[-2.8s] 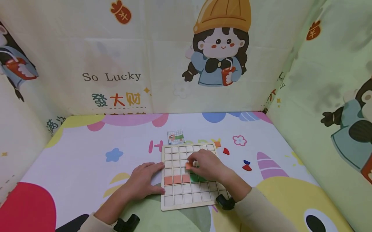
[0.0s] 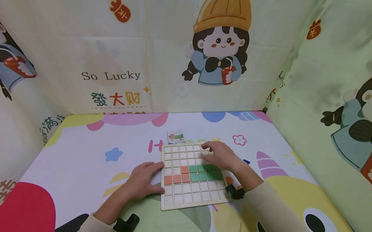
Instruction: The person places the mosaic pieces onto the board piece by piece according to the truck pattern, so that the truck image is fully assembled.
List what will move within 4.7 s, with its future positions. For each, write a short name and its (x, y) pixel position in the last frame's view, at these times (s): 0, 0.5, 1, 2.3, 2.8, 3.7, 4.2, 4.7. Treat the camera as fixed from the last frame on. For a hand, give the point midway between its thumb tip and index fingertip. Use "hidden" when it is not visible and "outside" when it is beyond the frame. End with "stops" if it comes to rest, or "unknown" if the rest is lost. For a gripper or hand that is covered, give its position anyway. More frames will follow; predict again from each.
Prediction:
orange square tile: (218, 144) (218, 144) (218, 144) (219, 150) (220, 151) (215, 151) (203, 154) (192, 157)
right hand: (202, 153) (215, 146) (218, 145) (220, 151) (220, 153) (215, 152) (202, 155) (190, 160)

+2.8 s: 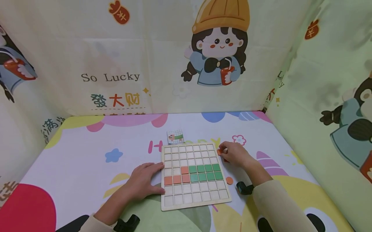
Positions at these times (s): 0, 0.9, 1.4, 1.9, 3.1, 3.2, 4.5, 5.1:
orange square tile: (220, 151) (215, 151) (203, 154) (191, 157) (183, 163) stops
right hand: (220, 153) (215, 152) (202, 155) (190, 161) (182, 163) (182, 163) (184, 157) (211, 152)

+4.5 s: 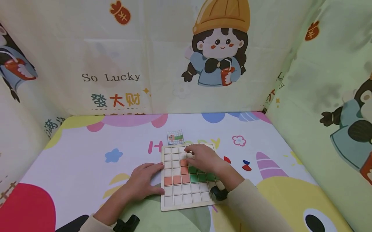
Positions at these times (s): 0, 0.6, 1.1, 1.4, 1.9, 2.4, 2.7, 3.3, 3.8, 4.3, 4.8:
red quarter-circle tile: (227, 160) (226, 159) (226, 159) (226, 159) (226, 158) (225, 159) (225, 159) (224, 160) (223, 159) (216, 159) (204, 159)
right hand: (184, 157) (211, 152) (223, 157) (225, 160) (225, 161) (225, 161) (225, 161) (226, 161) (224, 160) (218, 160) (205, 160)

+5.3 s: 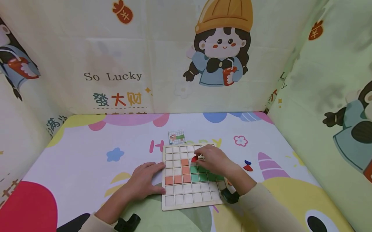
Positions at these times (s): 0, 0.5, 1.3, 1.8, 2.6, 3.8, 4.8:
red quarter-circle tile: (195, 159) (185, 161) (178, 163) stops
right hand: (195, 160) (184, 163) (176, 164) (176, 164) (176, 164) (194, 162) (227, 163)

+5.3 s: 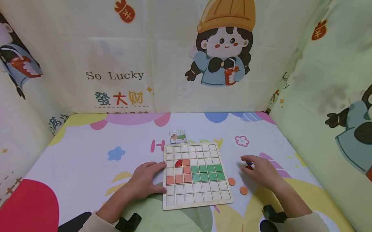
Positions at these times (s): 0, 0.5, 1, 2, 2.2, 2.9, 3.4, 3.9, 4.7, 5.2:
red quarter-circle tile: (249, 168) (249, 168) (246, 169) (243, 167) (241, 167) (240, 168) (239, 168) (237, 166) (219, 164) (206, 164)
right hand: (242, 166) (249, 169) (248, 171) (242, 169) (241, 169) (241, 169) (240, 171) (238, 169) (221, 165) (208, 165)

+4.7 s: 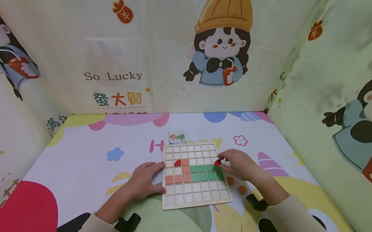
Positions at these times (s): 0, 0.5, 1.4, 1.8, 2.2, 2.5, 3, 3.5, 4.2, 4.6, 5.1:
red quarter-circle tile: (217, 163) (205, 163) (185, 163) (179, 165) (175, 166) (173, 168) (171, 170) (169, 172) stops
right hand: (220, 164) (207, 164) (186, 164) (180, 165) (175, 166) (172, 169) (169, 170) stops

